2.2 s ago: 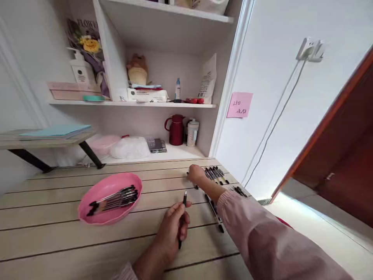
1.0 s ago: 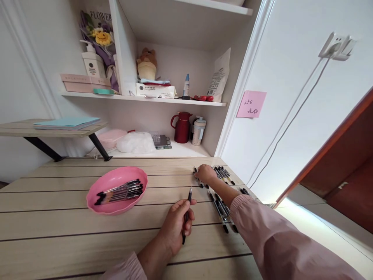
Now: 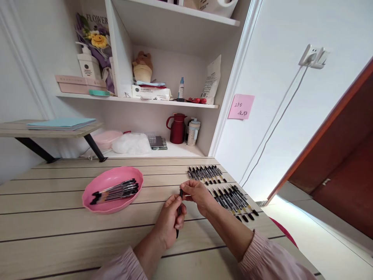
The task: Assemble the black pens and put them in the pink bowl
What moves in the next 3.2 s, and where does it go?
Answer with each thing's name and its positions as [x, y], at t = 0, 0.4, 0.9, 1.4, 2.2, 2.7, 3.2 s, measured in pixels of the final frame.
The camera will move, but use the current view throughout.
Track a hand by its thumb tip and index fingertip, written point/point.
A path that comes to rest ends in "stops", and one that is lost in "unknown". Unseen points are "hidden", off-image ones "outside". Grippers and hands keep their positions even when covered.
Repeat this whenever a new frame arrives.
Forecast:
black gel pen: [179, 214] [179, 213] [178, 213] [179, 212] [178, 211] [177, 210] [179, 198]
left hand: [183, 197]/[183, 201] [185, 198]/[183, 201] [183, 197]/[182, 200] [184, 198]/[184, 199] [182, 198]/[184, 199] [182, 196]/[182, 199] [182, 186]/[182, 191]
right hand: [181, 184]/[184, 189] [181, 181]/[181, 189] [180, 182]/[181, 189] [189, 171]/[187, 172] [193, 182]/[192, 180] [196, 179]/[195, 179] [205, 210]/[203, 213]

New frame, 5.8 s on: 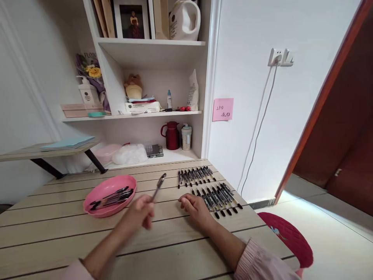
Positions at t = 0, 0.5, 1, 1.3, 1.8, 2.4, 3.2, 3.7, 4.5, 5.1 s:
black gel pen: [154, 194] [184, 214] [173, 216] [172, 215] [171, 214] [173, 214] [173, 217] stops
clear pen cap with black clip: [161, 180] [190, 196] [200, 189] [189, 195] [193, 203] stops
left hand: [150, 203]/[150, 204] [189, 209]/[191, 213] [177, 208]/[180, 203] [176, 207]/[179, 202] [175, 206]/[179, 201] [177, 205]/[181, 202] [177, 205]/[182, 206] stops
right hand: [183, 200]/[179, 204] [187, 191]/[187, 200] [196, 187]/[196, 186] [188, 199]/[189, 196] [189, 199]/[189, 196] [186, 183]/[184, 191] [179, 188]/[175, 194] [181, 191]/[180, 197] [190, 188]/[193, 189] [201, 214]/[201, 218]

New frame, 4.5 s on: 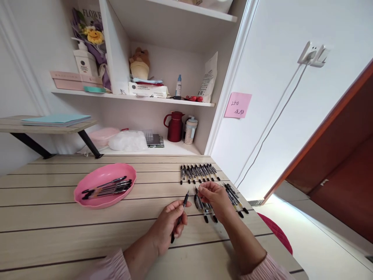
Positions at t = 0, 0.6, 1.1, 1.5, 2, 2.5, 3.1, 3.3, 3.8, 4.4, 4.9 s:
black gel pen: [180, 217] [180, 217] [181, 217] [186, 213] [192, 208] [194, 207] [194, 205] [194, 204] [196, 202] [196, 206] [196, 206]
left hand: [185, 206]/[190, 205] [186, 208]/[190, 205] [187, 209]/[187, 205] [191, 205]/[189, 201] [196, 199]/[195, 192] [197, 206]/[194, 192] [200, 229]/[200, 200] [200, 227]/[200, 200] [200, 225]/[199, 198] [196, 221]/[197, 197] unknown
right hand: [199, 188]/[201, 189] [207, 216]/[206, 219] [210, 214]/[210, 218] [209, 217]/[212, 222] [212, 220]/[213, 225] [224, 217]/[225, 226] [215, 225]/[218, 229] [214, 223]/[217, 228] [217, 231]/[220, 239] [219, 239]/[222, 248] [218, 238]/[222, 247]

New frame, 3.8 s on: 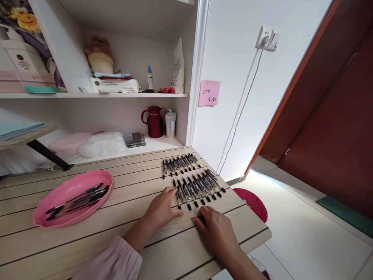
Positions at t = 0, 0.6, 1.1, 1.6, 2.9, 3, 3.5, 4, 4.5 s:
black gel pen: hidden hidden hidden hidden [134, 231] [136, 221] [139, 213] stops
clear pen cap with black clip: hidden hidden hidden hidden [171, 187] [175, 184] [166, 185] [165, 191] [165, 197]
right hand: [197, 217]/[200, 223] [199, 224]/[202, 231] [198, 223]/[202, 230] [198, 226]/[202, 232] [180, 171]/[174, 176] [177, 170]/[172, 174] [165, 187]/[167, 187] [166, 190]/[167, 188] [169, 186]/[170, 186]

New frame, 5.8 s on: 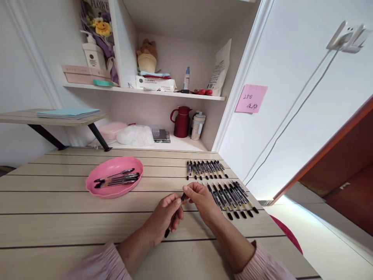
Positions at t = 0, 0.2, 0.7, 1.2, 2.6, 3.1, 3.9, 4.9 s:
black gel pen: [175, 215] [175, 212] [175, 213] [176, 211] [175, 210] [174, 211] [175, 211] [193, 199]
left hand: [182, 197]/[183, 205] [182, 198]/[182, 205] [181, 198]/[183, 205] [181, 197]/[184, 204] [180, 199]/[182, 202] [181, 199]/[182, 203] [182, 200]/[181, 202] [196, 188]/[197, 189]
right hand: [186, 185]/[185, 192] [188, 185]/[185, 190] [188, 187]/[184, 191] [189, 187]/[185, 190] [199, 220]/[200, 221] [205, 210]/[207, 217] [208, 207]/[210, 214] [218, 235]/[217, 243]

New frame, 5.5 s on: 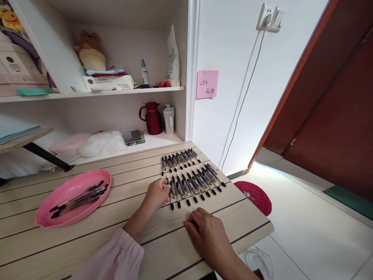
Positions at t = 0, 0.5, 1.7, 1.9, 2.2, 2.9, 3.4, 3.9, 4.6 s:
black gel pen: hidden hidden hidden [87, 193] [122, 203] [153, 218] [150, 223] [148, 223] [148, 224]
clear pen cap with black clip: hidden hidden hidden [97, 186] [129, 180] [159, 191] [173, 181] [167, 190] [167, 191]
left hand: [170, 187]/[170, 183] [160, 201]/[161, 195] unknown
right hand: [190, 220]/[190, 227] [190, 220]/[190, 228] [190, 221]/[190, 229] [189, 222]/[190, 229] [183, 218]/[184, 228] [151, 193]/[160, 199] [172, 176]/[172, 173] [156, 193]/[163, 196] [155, 193]/[159, 196]

